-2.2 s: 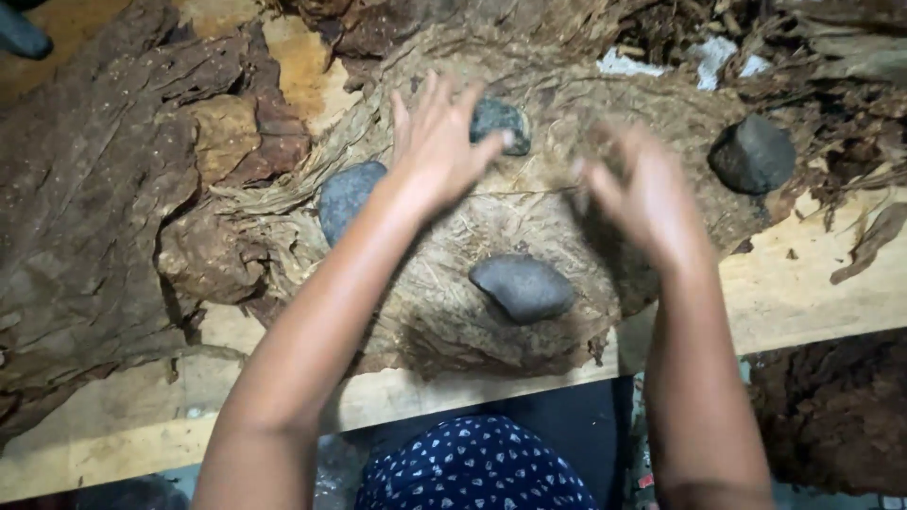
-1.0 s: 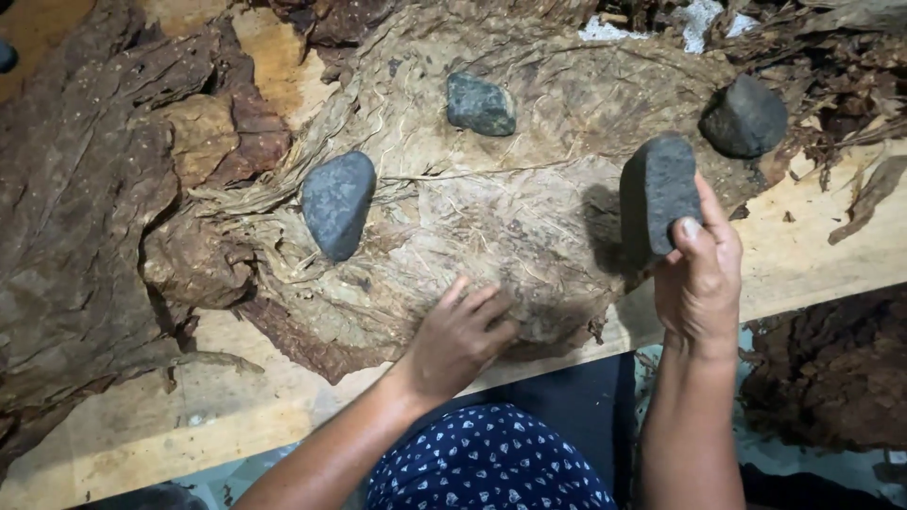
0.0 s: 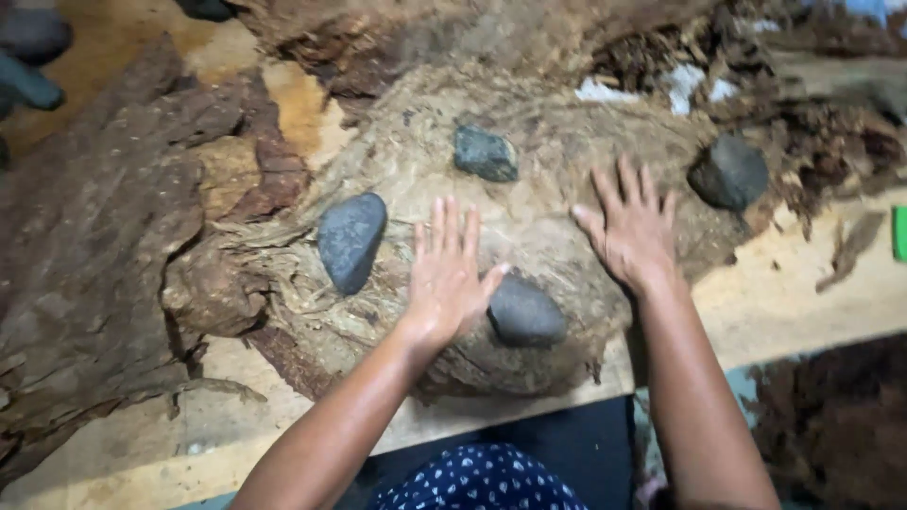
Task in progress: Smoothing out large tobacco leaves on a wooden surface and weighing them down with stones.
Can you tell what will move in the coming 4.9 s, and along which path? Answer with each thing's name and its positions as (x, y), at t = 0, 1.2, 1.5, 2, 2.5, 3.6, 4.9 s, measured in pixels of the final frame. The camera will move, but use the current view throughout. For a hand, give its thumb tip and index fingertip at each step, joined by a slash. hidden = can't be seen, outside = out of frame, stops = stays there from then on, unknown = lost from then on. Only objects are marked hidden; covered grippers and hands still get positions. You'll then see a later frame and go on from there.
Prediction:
blue-grey triangular stone: (350, 239) (317, 248) (297, 261) (313, 253) stops
large tobacco leaf: (88, 248) (88, 248) (88, 248) (88, 248) (88, 248) (38, 299) hidden
left hand: (507, 265)/(475, 210) (278, 264)/(277, 259) (274, 266)/(270, 264) (367, 236)/(342, 188) (452, 225)/(400, 186) (121, 265)/(121, 253) unknown
right hand: (577, 208)/(596, 173) (319, 297)/(326, 201) (311, 306)/(298, 212) (442, 179)/(432, 150) (558, 169)/(580, 139) (561, 168)/(582, 139) (522, 157)/(565, 89)

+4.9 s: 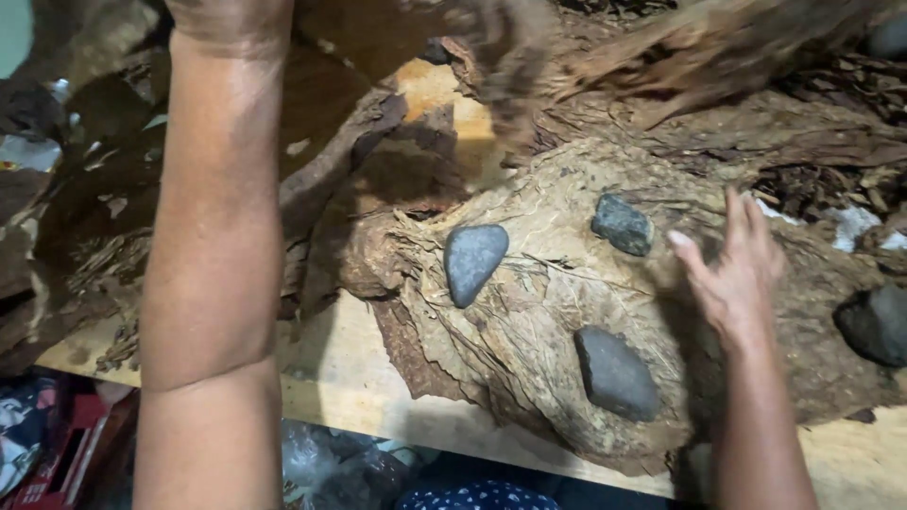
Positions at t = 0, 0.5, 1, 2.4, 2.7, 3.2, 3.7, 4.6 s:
blue-grey triangular stone: (473, 259) hidden hidden hidden (466, 252) (435, 310) (598, 226) (474, 241)
large tobacco leaf: hidden (509, 148) (696, 276) (622, 292) (657, 290) (648, 276) (596, 299) (624, 286)
right hand: (679, 236)/(736, 192) (832, 205)/outside outside (428, 322)/(399, 286) (443, 268)/(480, 220) (426, 343)/(436, 264) (622, 225)/(605, 190) (452, 259)/(484, 215)

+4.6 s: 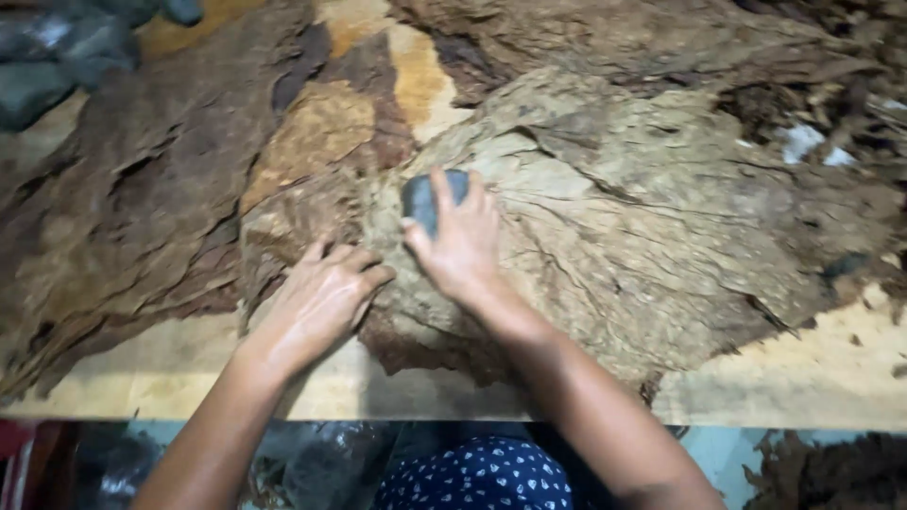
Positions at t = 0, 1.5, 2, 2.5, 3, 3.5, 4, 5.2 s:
blue-grey triangular stone: (431, 203) (412, 197) stops
greenish angular stone: hidden hidden (584, 149) (774, 58) (695, 149) (684, 148) stops
large tobacco leaf: (595, 234) (599, 239) (594, 241) (592, 236) (585, 236) (585, 234) (579, 229) (576, 230)
left hand: (375, 294)/(385, 289) (557, 156)/(569, 152) (530, 188)/(566, 179) (568, 122)/(552, 112) (539, 110)/(533, 110) (543, 103)/(546, 94) (547, 80)/(543, 89) (505, 66)/(510, 76)
right hand: (406, 223)/(436, 168) (595, 99)/(589, 91) (582, 175)/(600, 167) (734, 92)/(763, 60) (699, 142)/(687, 154) (685, 152)/(684, 150) (686, 150)/(692, 150) (681, 149)/(681, 148)

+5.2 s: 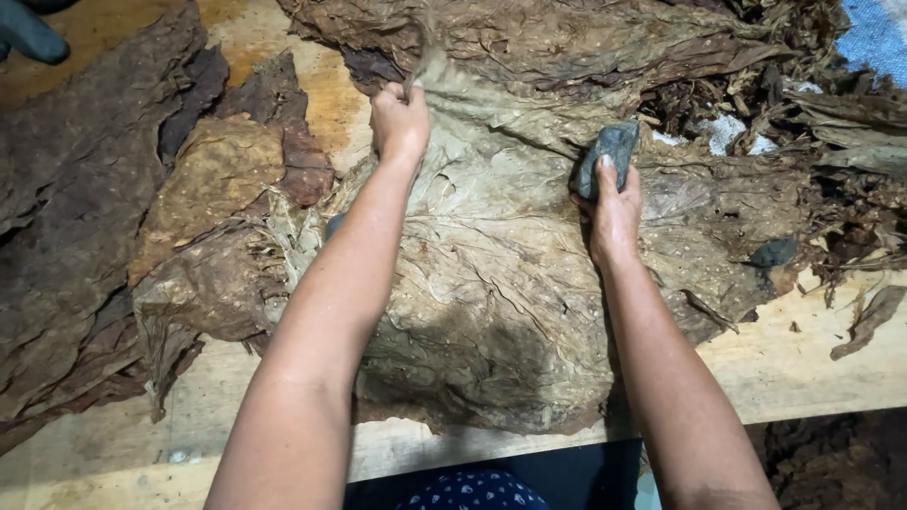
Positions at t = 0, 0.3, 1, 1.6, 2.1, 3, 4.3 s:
grey oblong stone: hidden hidden hidden hidden hidden (543, 362) (550, 340)
greenish angular stone: (607, 157) (608, 158) (488, 132) (494, 152) stops
large tobacco leaf: (513, 251) (513, 253) (505, 246) (526, 246) (561, 255) (561, 267) (534, 260)
left hand: (416, 86)/(424, 96) (414, 93)/(414, 97) (433, 107)/(428, 111) (433, 108)/(410, 88) (573, 353)/(593, 300) (579, 325)/(587, 328) (564, 455)/(581, 433)
right hand: (607, 159)/(608, 155) (611, 160)/(614, 153) (479, 161)/(512, 138) (616, 227)/(617, 218) (642, 395)/(628, 366) (535, 389)/(561, 339) (538, 376)/(570, 322)

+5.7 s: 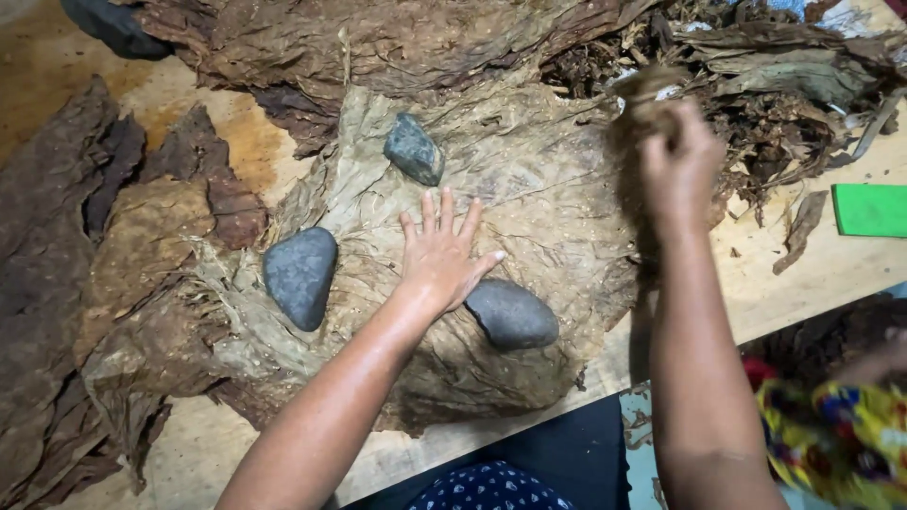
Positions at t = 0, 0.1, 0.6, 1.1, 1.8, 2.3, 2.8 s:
dark rounded stone: (697, 183) (697, 183) (697, 183) (704, 176) (591, 178) (632, 149) (628, 153)
right hand: (659, 137)/(642, 124) (627, 151)/(605, 144) (721, 185)/(716, 151) (675, 202)/(720, 123) (580, 211)/(607, 146) (617, 180)/(652, 134) (616, 175)/(658, 118)

